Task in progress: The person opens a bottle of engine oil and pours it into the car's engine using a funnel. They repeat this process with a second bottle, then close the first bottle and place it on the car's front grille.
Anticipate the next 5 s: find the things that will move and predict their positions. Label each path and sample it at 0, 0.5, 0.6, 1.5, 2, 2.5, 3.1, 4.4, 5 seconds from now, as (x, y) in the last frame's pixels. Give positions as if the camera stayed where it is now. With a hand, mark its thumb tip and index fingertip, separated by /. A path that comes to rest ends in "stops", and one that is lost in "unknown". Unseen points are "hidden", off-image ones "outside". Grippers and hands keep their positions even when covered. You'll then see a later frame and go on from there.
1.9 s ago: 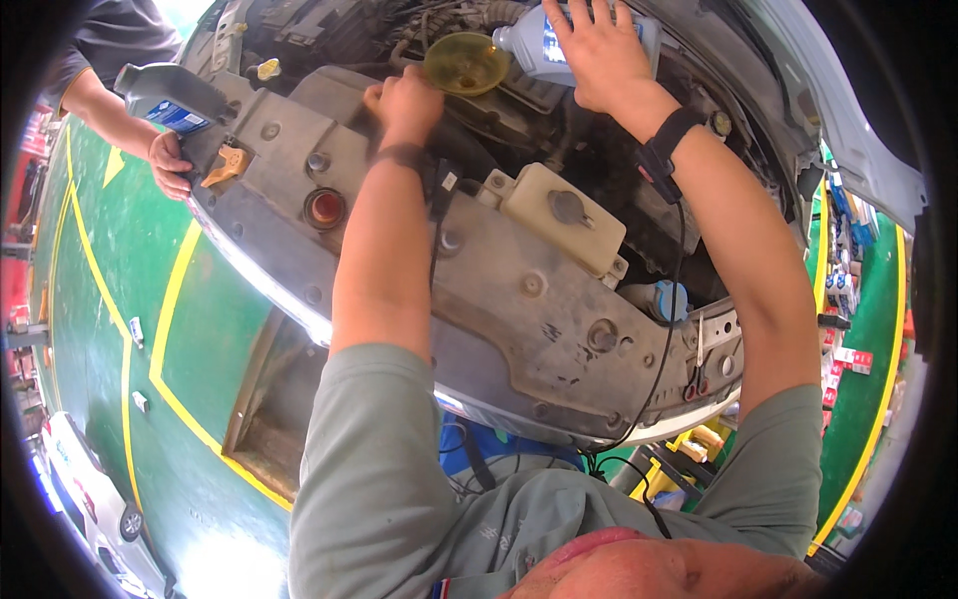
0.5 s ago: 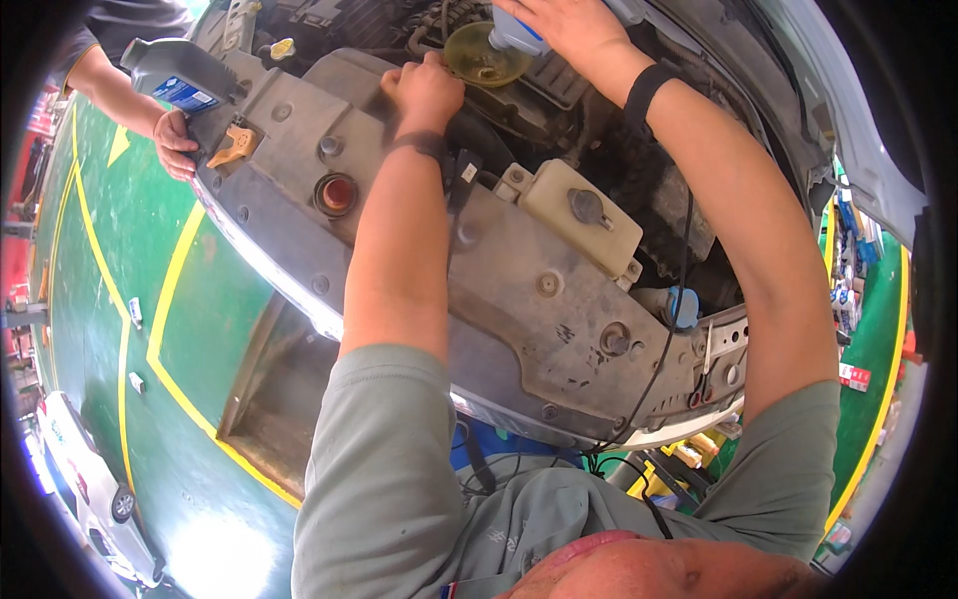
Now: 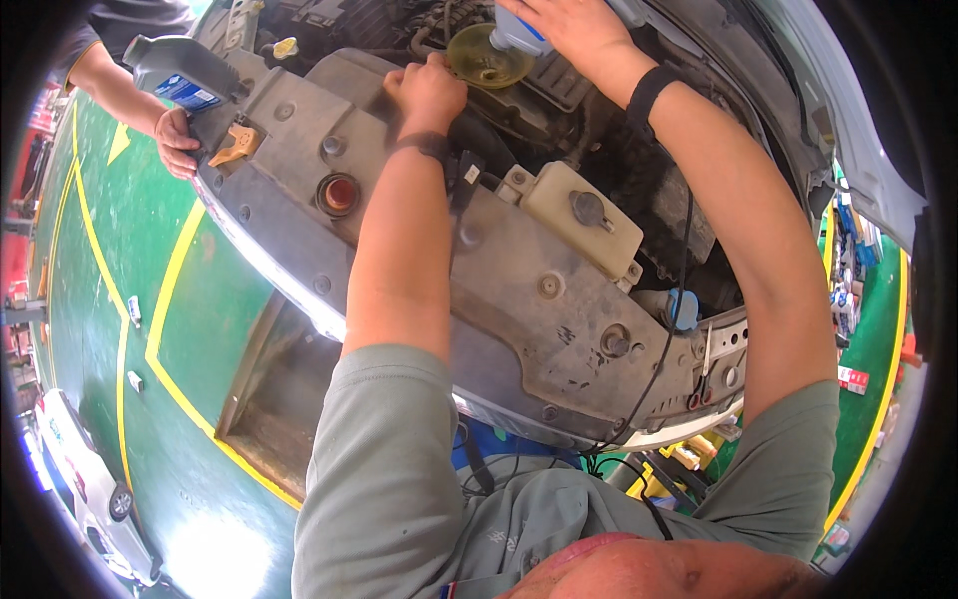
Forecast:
grey oil bottle with blue label: (561, 21) (566, 21) (569, 21) (581, 62) (759, 172) (825, 434) (757, 421) (530, 443) (498, 448)
grey bottle cap: (732, 377) (732, 377) (732, 377) (732, 377) (732, 377) (732, 377) hidden (721, 484) (684, 522)
left hand: (450, 78)/(445, 68) (459, 83)/(444, 67) (460, 82)/(443, 67) (444, 75)/(439, 69) (454, 75)/(430, 63) (455, 88)/(411, 43) (693, 436)/(685, 389) (450, 498)/(457, 437) (422, 496)/(430, 438)
right hand: (542, 20)/outside (546, 23)/outside (552, 27)/outside (564, 92)/(611, 32) (739, 209)/(762, 139) (786, 471)/(813, 423) (720, 488)/(742, 412) (690, 478)/(716, 449) (668, 503)/(693, 489)

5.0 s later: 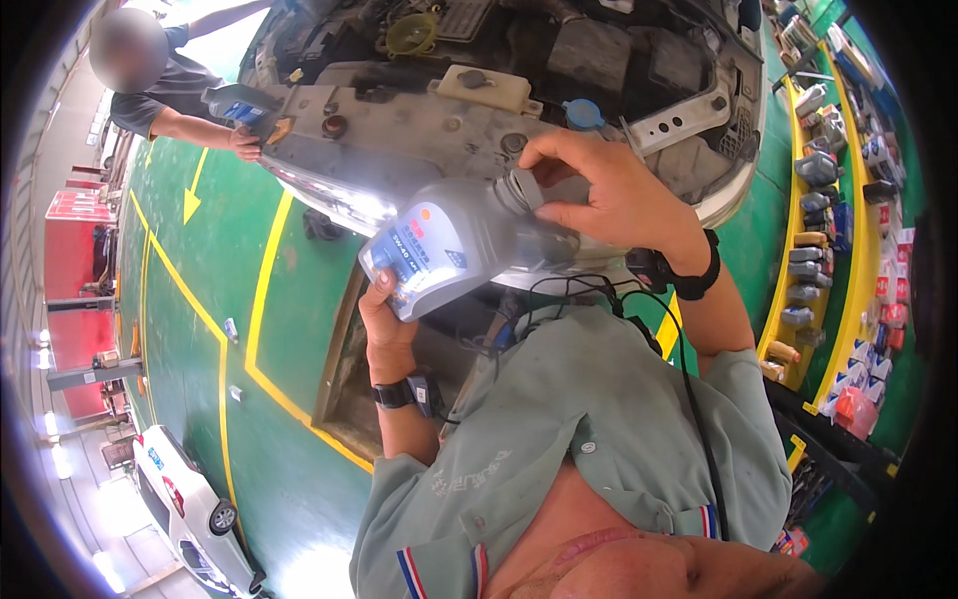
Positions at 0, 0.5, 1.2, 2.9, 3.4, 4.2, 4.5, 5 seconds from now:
grey oil bottle with blue label: (446, 244) (435, 251) (432, 249) (447, 249) (446, 254) (487, 254) (482, 258) (473, 287)
grey bottle cap: (527, 189) (528, 203) (529, 205) (553, 217) (558, 227) (566, 217) (549, 222) (525, 249)
left hand: (378, 269)/(396, 243) (370, 272)/(385, 246) (368, 259)/(379, 242) (381, 266)/(397, 239) (382, 280)/(389, 245) (413, 289)/(413, 249) (415, 308)/(394, 265) (426, 356)/(386, 327)
right hand: (549, 211)/(532, 164) (549, 225)/(525, 180) (548, 226)/(519, 185) (543, 249)/(542, 198) (551, 259)/(544, 208) (541, 232)/(549, 199) (532, 212)/(534, 215) (505, 242)/(509, 257)

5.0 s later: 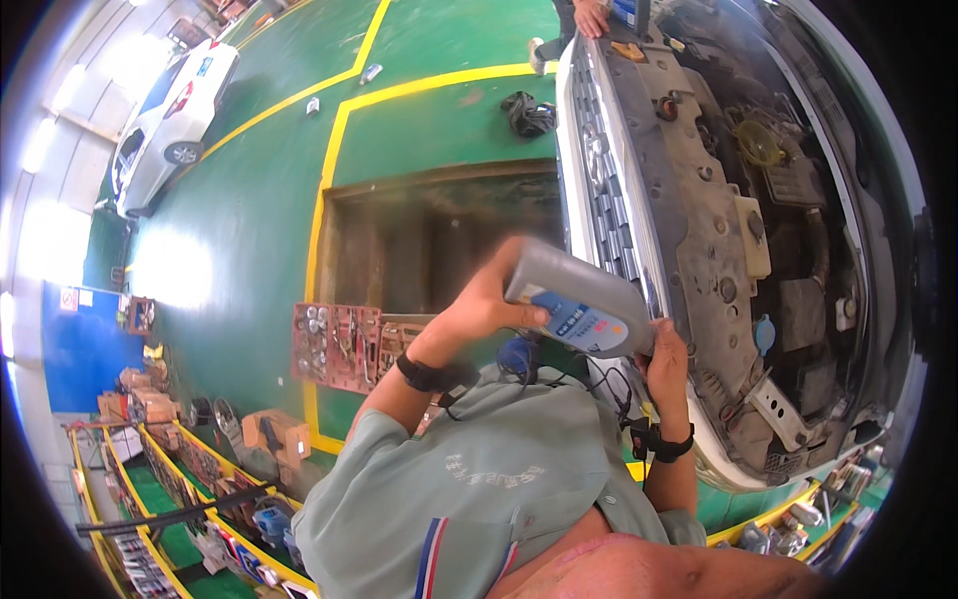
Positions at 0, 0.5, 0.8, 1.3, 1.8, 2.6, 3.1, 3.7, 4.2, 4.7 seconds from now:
grey oil bottle with blue label: (581, 301) (559, 315) (514, 290) (469, 279) (356, 174) (326, 96) stops
grey oil bottle with blue label: (632, 12) (632, 12) (632, 12) (632, 12) (632, 12) (632, 12) (632, 12) (617, 10) (667, 27) (728, 213)
grey bottle cap: (653, 340) (634, 347) (591, 330) (529, 286) hidden hidden hidden hidden hidden hidden
left hand: (545, 307)/(541, 251) (525, 293)/(535, 265) (484, 264)/(494, 253) (440, 260)/(454, 266) (333, 185)/(359, 202) (449, 126)/(450, 135) (604, 15)/outside outside outside (789, 195)/(776, 166)
right hand: (660, 323)/(642, 330) (642, 338)/(629, 341) (590, 319)/(590, 323) (534, 277)/(540, 280) (561, 284)/(580, 273) (625, 269)/(643, 261) (652, 247)/(666, 241) (637, 245)/(648, 244) (640, 240)/(652, 239) (689, 294)/(698, 294)

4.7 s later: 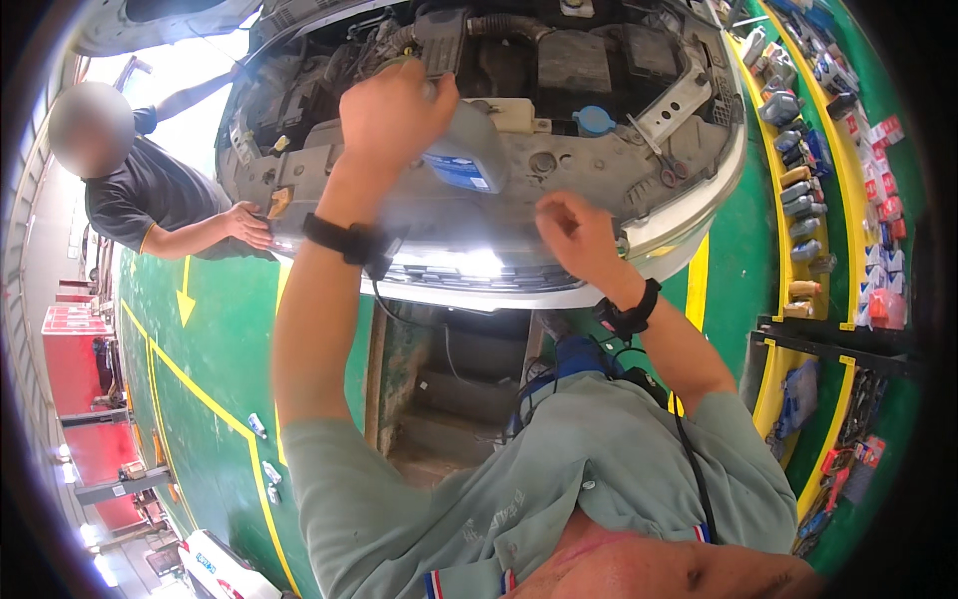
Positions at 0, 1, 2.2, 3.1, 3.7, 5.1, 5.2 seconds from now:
grey oil bottle with blue label: (461, 150) (506, 170) (519, 138) (505, 136) (471, 152) (508, 255) (506, 239)
grey bottle cap: hidden (486, 103) (508, 84) (505, 78) (579, 66) (592, 179) (593, 156)
left hand: (450, 79)/(417, 87) (514, 133)/(446, 96) (524, 147)/(474, 109) (518, 145)/(464, 105) (461, 235)/(383, 184) (409, 258)/(474, 258) (390, 268)/(442, 240)
right hand: (540, 220)/(542, 207) (441, 100)/(480, 90) (458, 114)/(501, 92) (457, 89)/(491, 80) (537, 35)/(569, 68) (548, 193)/(568, 205) (560, 151)/(580, 177)

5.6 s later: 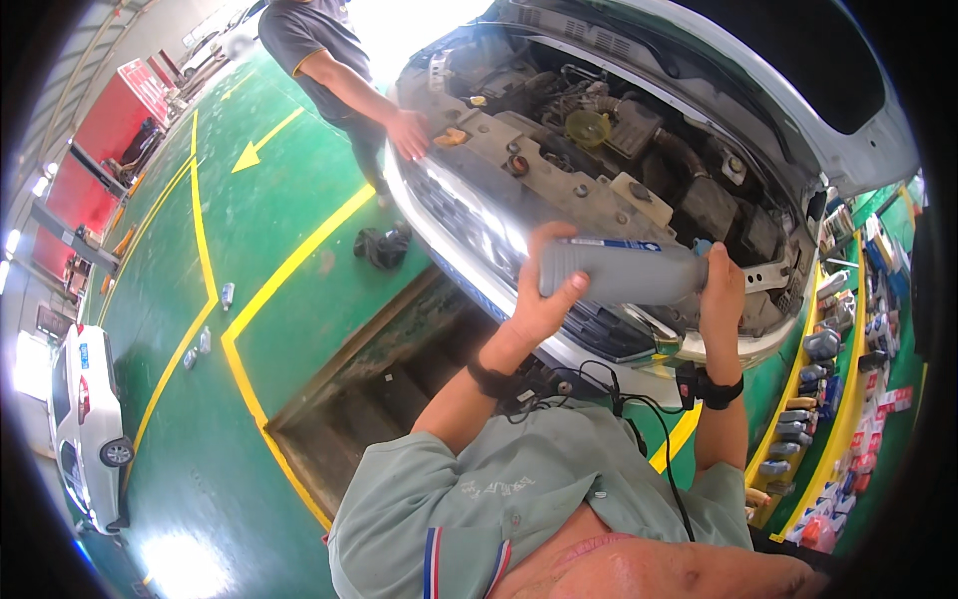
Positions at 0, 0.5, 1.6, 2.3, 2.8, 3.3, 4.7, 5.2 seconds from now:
grey oil bottle with blue label: (620, 271) (606, 314) (611, 244) (610, 246) (609, 245) (614, 234) (631, 225) (632, 225)
grey bottle cap: (708, 274) (687, 296) (624, 183) (617, 178) (618, 179) (652, 271) (690, 272) (690, 272)
scissors with red and black handles: hidden hidden hidden (741, 295) (741, 295) (741, 295) (744, 212) (722, 183)
left hand: (583, 276)/(566, 226) (566, 265)/(600, 296) (639, 230)/(621, 192) (636, 227)/(619, 185) (635, 225)/(616, 186) (634, 226)/(619, 189) (642, 230)/(632, 191) (644, 235)/(633, 195)
right hand: (717, 246)/(702, 269) (667, 284)/(684, 288) (614, 186)/(633, 184) (615, 197)/(617, 173) (621, 190)/(619, 173) (643, 273)/(658, 267) (754, 211)/(756, 202) (728, 181)/(733, 166)

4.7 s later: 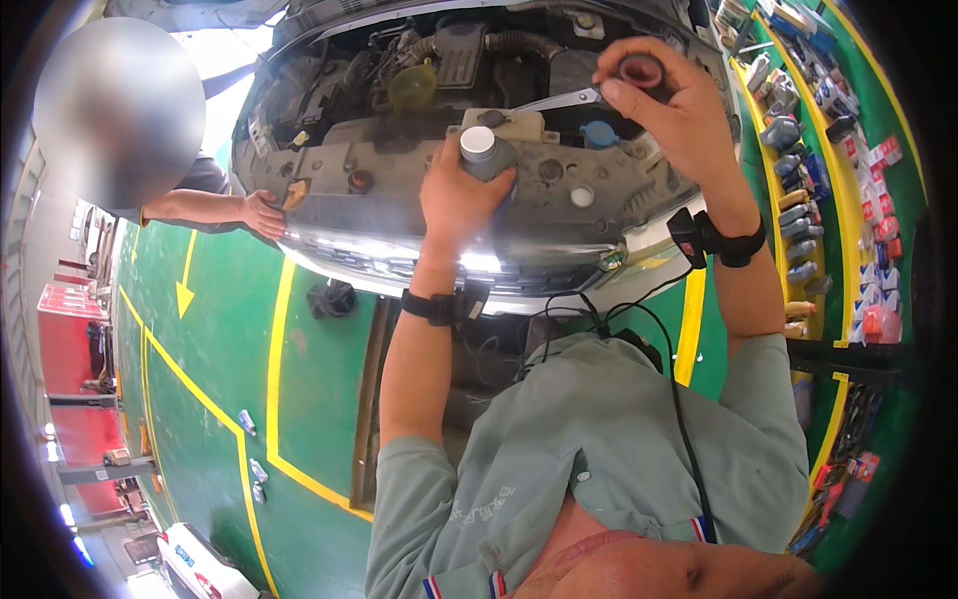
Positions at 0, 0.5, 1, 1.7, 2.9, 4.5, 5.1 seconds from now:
grey oil bottle with blue label: (491, 174) (490, 174) (486, 170) (493, 164) (496, 167) (505, 160) (492, 166)
scissors with red and black handles: (596, 93) (528, 91) (514, 110) (534, 112) (545, 122) (557, 164) (547, 139)
right hand: (608, 84)/(606, 70) (536, 82)/(531, 59) (520, 94)/(522, 79) (538, 97)/(537, 83) (547, 115)/(547, 100) (551, 169)/(547, 160) (551, 136)/(548, 141)

